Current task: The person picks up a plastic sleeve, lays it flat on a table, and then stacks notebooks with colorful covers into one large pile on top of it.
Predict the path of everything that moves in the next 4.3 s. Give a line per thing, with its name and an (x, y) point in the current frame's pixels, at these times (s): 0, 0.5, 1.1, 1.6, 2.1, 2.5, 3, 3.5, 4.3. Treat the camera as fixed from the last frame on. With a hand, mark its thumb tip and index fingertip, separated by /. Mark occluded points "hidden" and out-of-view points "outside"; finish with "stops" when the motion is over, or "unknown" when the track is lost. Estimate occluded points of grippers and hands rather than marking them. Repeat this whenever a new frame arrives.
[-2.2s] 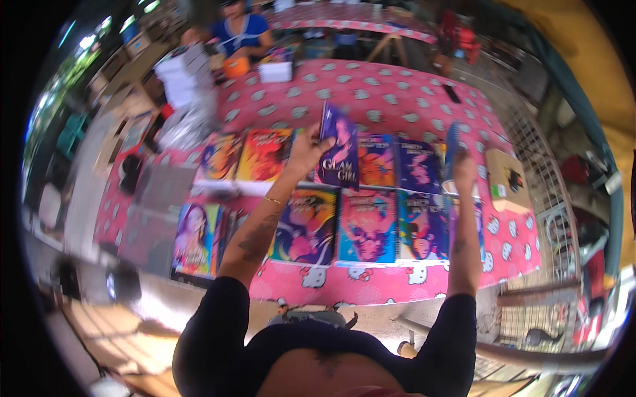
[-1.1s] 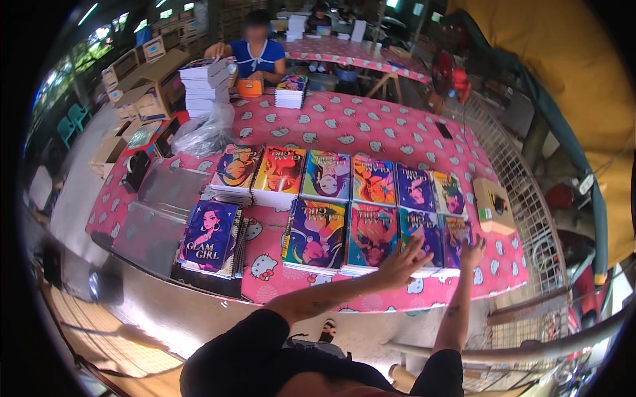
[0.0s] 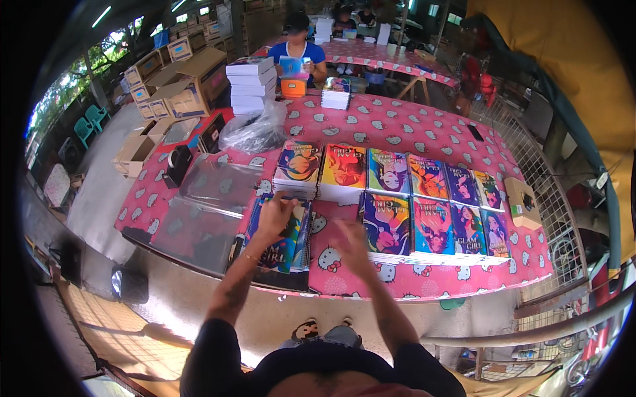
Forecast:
purple and yellow portrait notebook: (386, 224) (366, 227) (262, 241) (281, 242) (281, 242) hidden hidden hidden hidden
blue and pink portrait notebook: (432, 226) (431, 225) (301, 230) (317, 247) hidden hidden hidden hidden hidden
orange-haired girl notebook: (298, 162) (298, 162) (298, 162) (303, 163) (231, 185) (276, 220) (276, 220) hidden hidden
red and yellow portrait notebook: (344, 166) (344, 166) (344, 166) (348, 168) (289, 226) (316, 223) (316, 223) hidden hidden
pastel rainbow portrait notebook: (389, 172) (389, 172) (389, 172) (389, 172) (389, 172) (389, 172) (380, 132) (267, 227) (275, 220)
orange and blue portrait notebook: (428, 178) (428, 178) (428, 178) (428, 178) (428, 178) (431, 178) (437, 180) (304, 233) hidden
left hand: (297, 203)/(287, 197) (343, 232)/(344, 218) (282, 202)/(290, 185) (286, 169)/(281, 169) (240, 124)/(247, 123) (377, 168)/(372, 159) (359, 129)/(359, 115) (298, 203)/(300, 185) (256, 230)/(238, 201)
right hand: (332, 245)/(340, 220) (433, 257)/(434, 242) (296, 265)/(292, 255) (356, 194)/(354, 185) (286, 264)/(280, 252) (439, 189)/(451, 184) (450, 183)/(454, 169) (299, 241)/(308, 217) (312, 172)/(336, 151)

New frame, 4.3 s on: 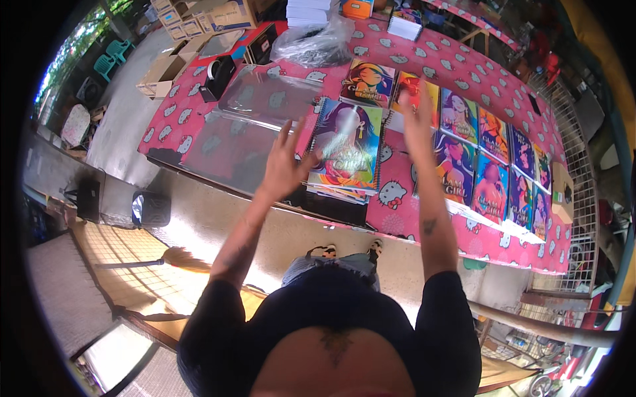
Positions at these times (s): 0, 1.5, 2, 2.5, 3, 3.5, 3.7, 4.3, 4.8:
dark purple Glam Girl notebook: (523, 152) (508, 144) (523, 120) (332, 108) (369, 145) (369, 145) (369, 145) hidden hidden
yellow and green portrait notebook: (542, 167) (542, 167) (566, 153) (362, 139) (374, 150) hidden hidden hidden hidden
teal and navy portrait notebook: (520, 198) (520, 198) (520, 198) (520, 198) (525, 198) (497, 132) (372, 63) (356, 145) (356, 145)
lavender portrait notebook: (541, 211) (541, 211) (541, 211) (541, 211) (540, 209) (547, 192) (513, 139) (386, 150) hidden
purple and yellow portrait notebook: (453, 169) (453, 169) (453, 169) (453, 169) (453, 169) (453, 169) (453, 169) (457, 169) (351, 107)
blue and pink portrait notebook: (490, 187) (490, 187) (490, 187) (490, 187) (490, 187) (490, 187) (491, 186) (495, 186) (478, 131)
left hand: (322, 154)/(301, 119) (500, 138)/(506, 124) (507, 119)/(505, 109) (325, 106)/(308, 84) (509, 228)/(524, 208) (457, 118)/(460, 109) (303, 91)/(300, 64) (447, 209)/(463, 188) (340, 139)/(348, 123)
right hand: (399, 97)/(424, 80) (512, 149)/(509, 148) (565, 162)/(577, 159) (362, 157)/(373, 131) (534, 198)/(546, 194) (554, 200)/(557, 194) (499, 161)/(502, 153) (474, 182)/(485, 170) (471, 159)/(475, 138)

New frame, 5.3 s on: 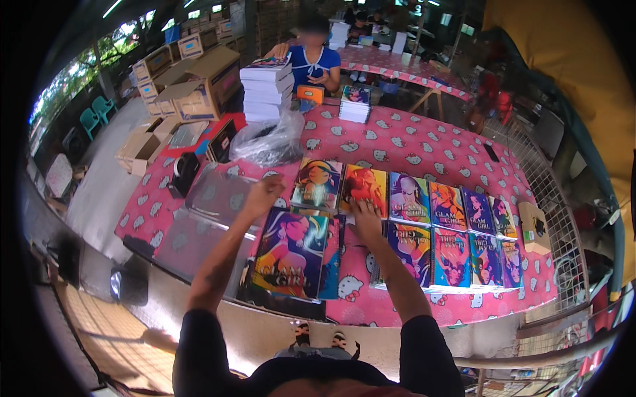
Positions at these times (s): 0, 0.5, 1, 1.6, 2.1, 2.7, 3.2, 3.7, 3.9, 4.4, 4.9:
orange-haired girl notebook: (317, 185) (284, 138) (282, 238) (282, 239) (282, 239) hidden hidden hidden hidden hidden hidden
red and yellow portrait notebook: (365, 190) (348, 216) (322, 245) (277, 285) (277, 285) hidden hidden hidden hidden hidden hidden
pastel rainbow portrait notebook: (408, 198) (408, 198) (408, 198) (406, 195) (312, 111) (291, 244) (289, 249) (286, 237) (302, 235) stops
orange and blue portrait notebook: (447, 206) (447, 206) (447, 206) (442, 201) (448, 198) (328, 266) (328, 266) hidden hidden hidden hidden
dark purple Glam Girl notebook: (478, 211) (478, 211) (478, 211) (478, 211) (478, 211) (478, 211) (478, 211) (478, 211) (478, 211) (460, 204) (394, 146)
yellow and green portrait notebook: (503, 217) (503, 217) (503, 217) (503, 217) (503, 217) (503, 217) (503, 217) (503, 217) (503, 217) (508, 215) (512, 188)
left hand: (288, 187)/(281, 179) (269, 137)/(275, 116) (265, 235)/(262, 217) (393, 197)/(381, 190) (285, 124)/(266, 99) (289, 301)/(279, 293) (241, 248)/(217, 233) (264, 230)/(269, 221) (265, 198)/(249, 175) (444, 211)/(435, 200) (353, 153)/(313, 122)
right hand: (354, 216)/(352, 200) (365, 219)/(363, 209) (328, 237)/(338, 223) (420, 206)/(428, 202) (411, 222)/(417, 205) (280, 198)/(292, 186) (357, 220)/(357, 205) (312, 219)/(336, 195) (377, 229)/(400, 205) (491, 215)/(497, 212) (492, 206)/(491, 199)

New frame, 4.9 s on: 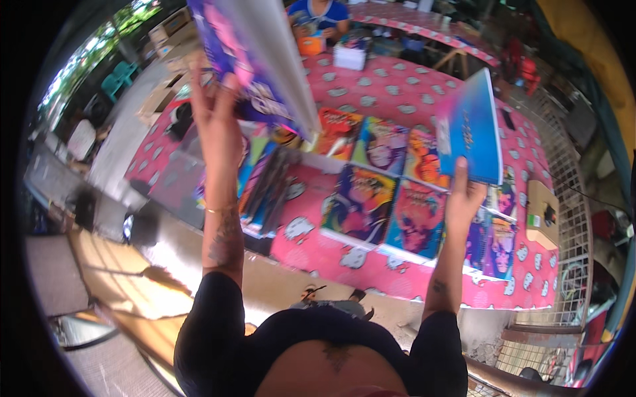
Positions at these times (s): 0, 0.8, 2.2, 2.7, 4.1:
dark purple Glam Girl notebook: (248, 65) (222, 170) hidden hidden hidden
teal and navy portrait notebook: (479, 241) (463, 231) (218, 171) hidden hidden
lavender portrait notebook: (502, 247) (497, 242) (255, 174) hidden hidden
purple and yellow portrait notebook: (358, 203) (358, 203) (350, 201) (204, 160) hidden
blue and pink portrait notebook: (416, 218) (416, 218) (409, 215) (238, 155) hidden
left hand: (231, 80)/(211, 60) (443, 269)/(462, 246) (330, 233)/(353, 212) (205, 120)/(211, 112) (240, 122)/(246, 96)
right hand: (462, 160)/(464, 151) (487, 227)/(502, 219) (426, 251)/(428, 246) (228, 214)/(224, 201) (419, 169)/(418, 164)

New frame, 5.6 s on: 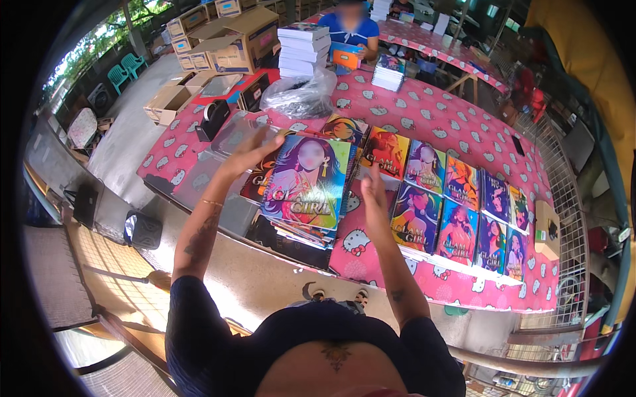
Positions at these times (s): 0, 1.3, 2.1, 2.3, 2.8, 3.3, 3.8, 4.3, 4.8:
pastel rainbow portrait notebook: (307, 181) (307, 168) (295, 163) (295, 163) (295, 163) (295, 163) hidden hidden hidden
dark purple Glam Girl notebook: (495, 195) (495, 195) (497, 197) (460, 189) (467, 156) (168, 73) (302, 159) stops
yellow and green portrait notebook: (519, 208) (519, 208) (519, 208) (519, 208) (538, 206) (395, 136) hidden hidden hidden
teal and navy portrait notebook: (491, 244) (491, 244) (491, 244) (491, 244) (491, 244) (491, 244) (491, 244) (510, 233) (227, 59)
lavender portrait notebook: (516, 254) (516, 254) (516, 254) (516, 254) (516, 254) (516, 254) (516, 254) (518, 256) (374, 144)
left hand: (284, 135)/(276, 120) (285, 192)/(286, 157) (442, 202)/(446, 183) (456, 197)/(462, 182) (459, 159)/(458, 151) (207, 59)/(202, 42) (441, 239)/(449, 198) (498, 229)/(494, 227) (259, 133)/(257, 87)
right hand: (359, 181)/(373, 165) (340, 175)/(357, 155) (477, 200)/(486, 195) (473, 200)/(475, 190) (544, 212)/(547, 206) (382, 175)/(393, 126) (465, 237)/(481, 223) (499, 255)/(508, 248) (401, 171)/(393, 150)

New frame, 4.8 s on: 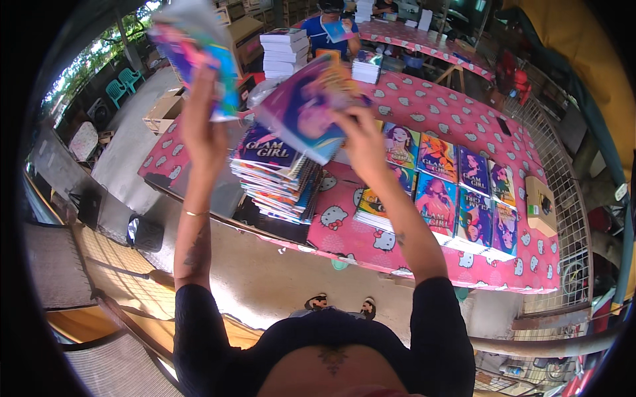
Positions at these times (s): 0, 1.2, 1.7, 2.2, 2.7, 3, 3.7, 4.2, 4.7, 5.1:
purple and yellow portrait notebook: (383, 197) (260, 110) (285, 175) (285, 175) hidden hidden hidden hidden hidden hidden
blue and pink portrait notebook: (435, 204) (298, 146) (327, 174) hidden hidden hidden hidden hidden hidden hidden
orange-haired girl notebook: (319, 118) (319, 118) (319, 118) (270, 74) (273, 125) (273, 125) (273, 125) hidden hidden hidden
red and yellow portrait notebook: (356, 133) (356, 133) (355, 124) (285, 138) (310, 139) (310, 139) hidden hidden hidden hidden
pastel rainbow portrait notebook: (399, 145) (399, 145) (399, 145) (399, 145) (399, 145) (399, 145) (400, 85) (264, 128) (263, 124) (286, 110)
orange and blue portrait notebook: (437, 157) (437, 157) (437, 157) (437, 157) (437, 157) (437, 153) (457, 124) (297, 125) hidden hidden
left hand: (220, 106)/(212, 71) (248, 163)/(250, 137) (281, 151)/(285, 145) (249, 76)/(253, 71) (204, 179)/(232, 151) (376, 195)/(378, 180) (350, 112)/(338, 82) (241, 134)/(235, 119) (259, 117)/(256, 108) (287, 153)/(290, 135)
right hand: (349, 134)/(336, 115) (322, 156)/(301, 150) (351, 141)/(351, 137) (326, 131)/(307, 119) (364, 135)/(366, 118) (419, 156)/(426, 151) (466, 131)/(477, 123) (328, 143)/(313, 131) (289, 126)/(319, 114) (424, 159)/(445, 151)

